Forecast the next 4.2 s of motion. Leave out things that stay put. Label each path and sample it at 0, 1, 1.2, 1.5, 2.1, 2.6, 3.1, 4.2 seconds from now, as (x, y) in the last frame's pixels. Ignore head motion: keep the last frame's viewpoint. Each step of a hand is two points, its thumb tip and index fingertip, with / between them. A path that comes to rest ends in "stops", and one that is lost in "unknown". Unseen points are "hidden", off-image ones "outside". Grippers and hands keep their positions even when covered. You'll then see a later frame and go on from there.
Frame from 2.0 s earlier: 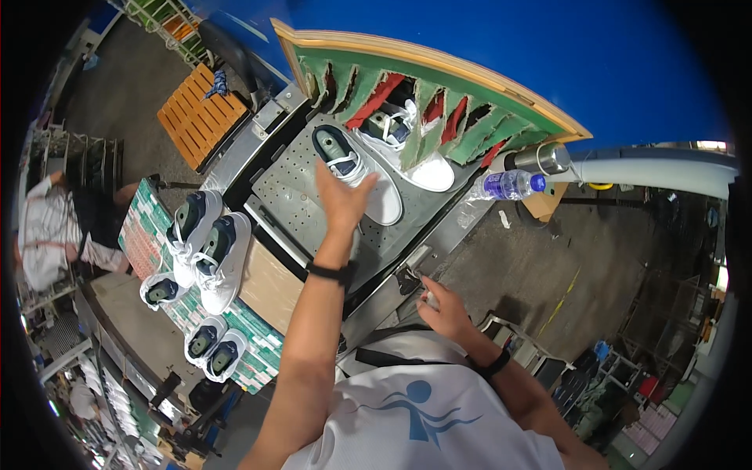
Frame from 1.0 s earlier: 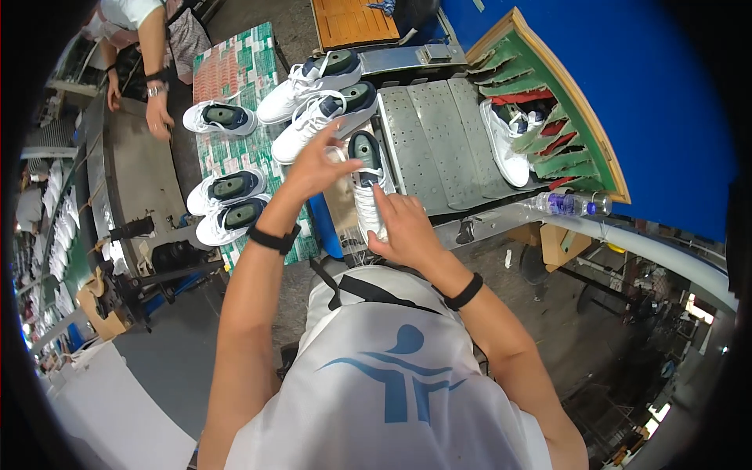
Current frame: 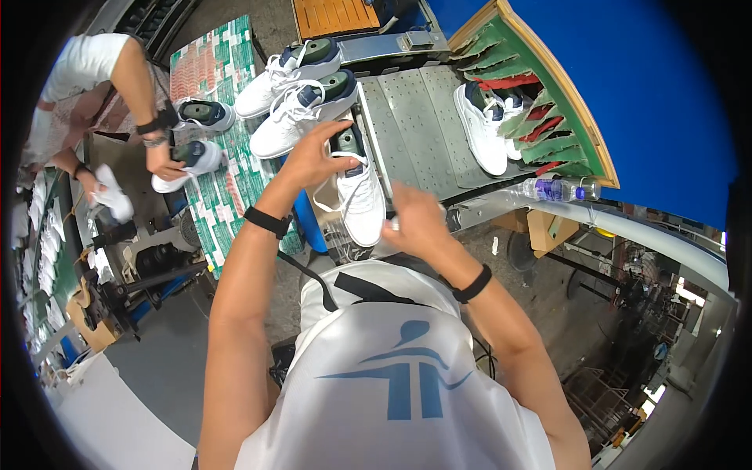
white sneaker with navy collar: (358, 186) (356, 180) (358, 184) (359, 188) (283, 228) (200, 150) stops
white sneaker with navy collar: (482, 128) (482, 128) (482, 128) (482, 128) (482, 128) (482, 128) (453, 136) (346, 177)
left hand: (356, 166)/(350, 125) (355, 171)/(350, 126) (355, 170)/(353, 123) (356, 174)/(355, 127) (281, 234)/(265, 202) (256, 172)/(255, 157) (464, 133)/(430, 114) (283, 132)/(283, 131)
right hand: (388, 220)/(395, 182) (342, 238)/(347, 198) (374, 236)/(373, 193) (381, 230)/(386, 191) (351, 235)/(346, 224) (389, 239)/(385, 229) (452, 254)/(449, 241) (351, 230)/(350, 184)

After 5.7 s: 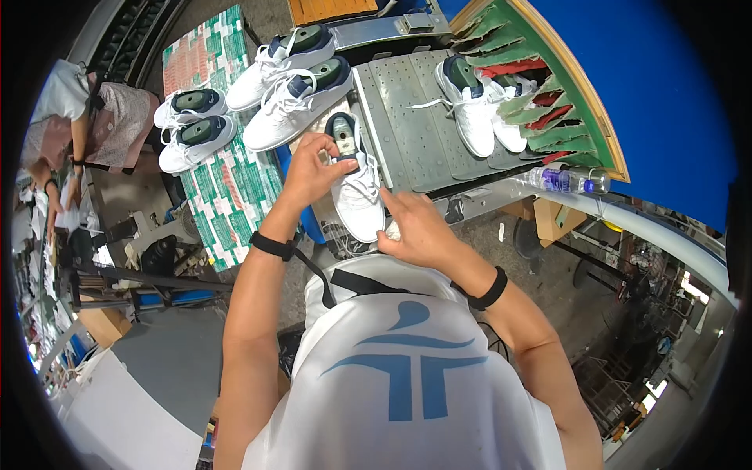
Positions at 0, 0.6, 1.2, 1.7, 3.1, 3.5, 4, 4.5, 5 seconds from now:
white sneaker with navy collar: (355, 179) (353, 181) (351, 176) (289, 207) (208, 176) stops
white sneaker with navy collar: (466, 106) (466, 106) (466, 106) (466, 106) (363, 168) (345, 174) (347, 173) (338, 166) (344, 180)
left hand: (355, 166)/(333, 156) (356, 168)/(333, 159) (345, 168)/(326, 162) (288, 215)/(272, 194) (360, 188)/(337, 171) (300, 111)/(302, 72) (341, 183)/(333, 178) (346, 172)/(338, 121) (344, 172)/(335, 120)
right hand: (384, 234)/(384, 192) (369, 250)/(368, 209) (387, 203)/(390, 174) (348, 209)/(338, 207) (397, 220)/(393, 200) (357, 228)/(360, 185) (356, 214)/(354, 174) (345, 224)/(347, 181) (365, 227)/(356, 191)

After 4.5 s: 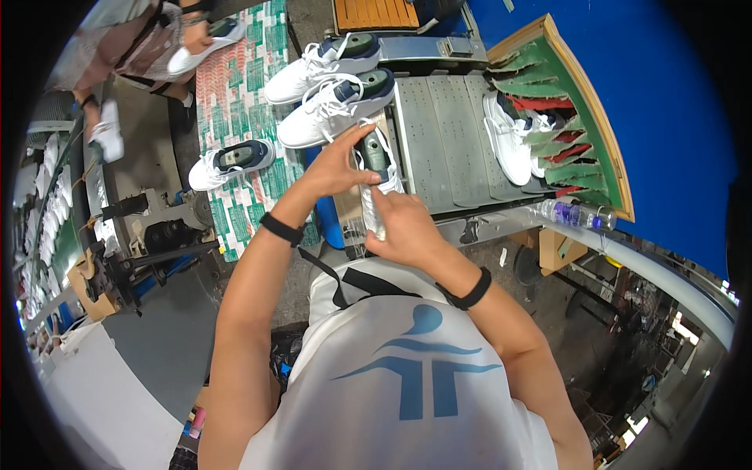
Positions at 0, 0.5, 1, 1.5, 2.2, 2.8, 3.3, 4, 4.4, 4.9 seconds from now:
white sneaker with navy collar: (377, 176) (379, 191) (383, 192) (384, 190) (383, 185) (384, 189) (244, 200) (229, 204) stops
white sneaker with navy collar: (508, 139) (508, 139) (508, 139) (508, 139) (508, 139) (508, 139) (508, 139) (494, 136) (432, 167) (389, 191)
left hand: (377, 183)/(375, 132) (375, 182)/(371, 130) (383, 174)/(373, 125) (384, 176)/(371, 127) (387, 175)/(375, 127) (405, 186)/(354, 153) (248, 207)/(246, 178) (491, 139)/(463, 118) (402, 166)/(391, 153) (350, 163)/(349, 170)
right hand: (371, 233)/(378, 191) (391, 238)/(386, 202) (409, 250)/(417, 206) (399, 234)/(403, 192) (378, 238)/(383, 196) (403, 213)/(404, 196) (387, 241)/(389, 223) (464, 264)/(468, 248) (440, 251)/(442, 231) (382, 241)/(386, 194)

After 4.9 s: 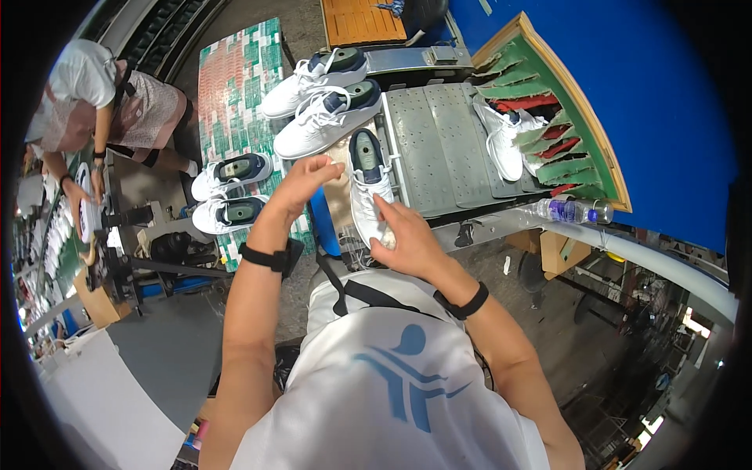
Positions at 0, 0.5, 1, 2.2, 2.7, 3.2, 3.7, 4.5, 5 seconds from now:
white sneaker with navy collar: (371, 188) (368, 190) (373, 189) (380, 193) (382, 191) (372, 189) (298, 182) (251, 51) (251, 51)
white sneaker with navy collar: (502, 141) (502, 141) (502, 141) (502, 141) (502, 141) (502, 141) (502, 141) (502, 141) (468, 144)
left hand: (341, 170)/(341, 177) (370, 161)/(356, 124) (382, 179)/(362, 127) (390, 178)/(377, 133) (395, 179)/(380, 134) (361, 177)/(352, 135) (290, 194)/(272, 175) (418, 194)/(411, 169) (454, 139)/(448, 132)
right hand: (374, 243)/(376, 198) (369, 223)/(371, 190) (393, 222)/(397, 186) (399, 234)/(409, 200) (385, 241)/(389, 200) (406, 220)/(408, 195) (390, 233)/(387, 221) (410, 260)/(414, 238) (454, 269)/(458, 251)

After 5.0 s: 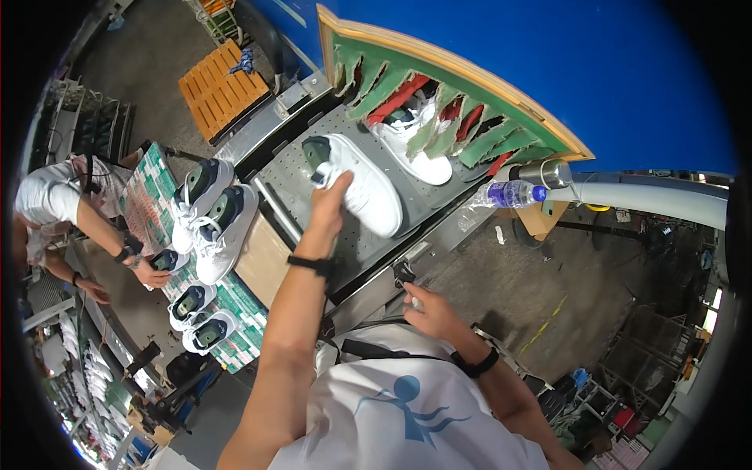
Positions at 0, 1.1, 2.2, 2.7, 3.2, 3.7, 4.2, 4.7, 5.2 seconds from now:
white sneaker with navy collar: (356, 184) (261, 307) (275, 297) (278, 296) (276, 296) (272, 293) (276, 292) (279, 291) (216, 329)
left hand: (350, 177)/(345, 168) (280, 287)/(253, 244) (283, 277)/(254, 243) (283, 279)/(254, 244) (281, 280)/(251, 245) (281, 281)/(256, 244) (283, 279)/(258, 243) (269, 295)/(243, 259) (219, 324)/(200, 317)
right hand: (406, 311)/(406, 287) (305, 327)/(282, 291) (323, 312)/(302, 275) (316, 311)/(300, 275) (325, 336)/(307, 298) (306, 336)/(288, 300) (305, 334)/(288, 299) (308, 286)/(316, 262) (310, 321)/(314, 319)

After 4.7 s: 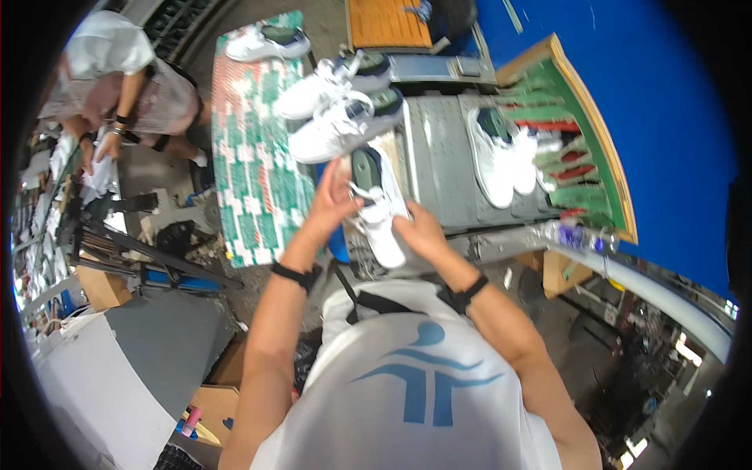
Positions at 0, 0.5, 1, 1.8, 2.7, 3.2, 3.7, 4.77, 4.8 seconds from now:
white sneaker with navy collar: (378, 206) (257, 213) (256, 95) (251, 99) stops
white sneaker with navy collar: (491, 156) (491, 156) (491, 156) (440, 176) (389, 209) (386, 205) (389, 194) (393, 212) (393, 211)
left hand: (365, 203)/(344, 160) (260, 210)/(239, 193) (261, 130)/(261, 114) (431, 166)/(431, 162) (393, 204)/(390, 186) (359, 144)/(365, 140) (391, 188)/(396, 149) (397, 198)/(395, 153) (397, 198)/(394, 154)
right hand: (396, 218)/(405, 204) (376, 251)/(376, 253) (401, 272)/(400, 262) (456, 268)/(448, 254) (395, 257)/(406, 218) (384, 248)/(392, 205) (360, 254)/(364, 235) (411, 271)/(418, 231) (410, 278)/(417, 238)

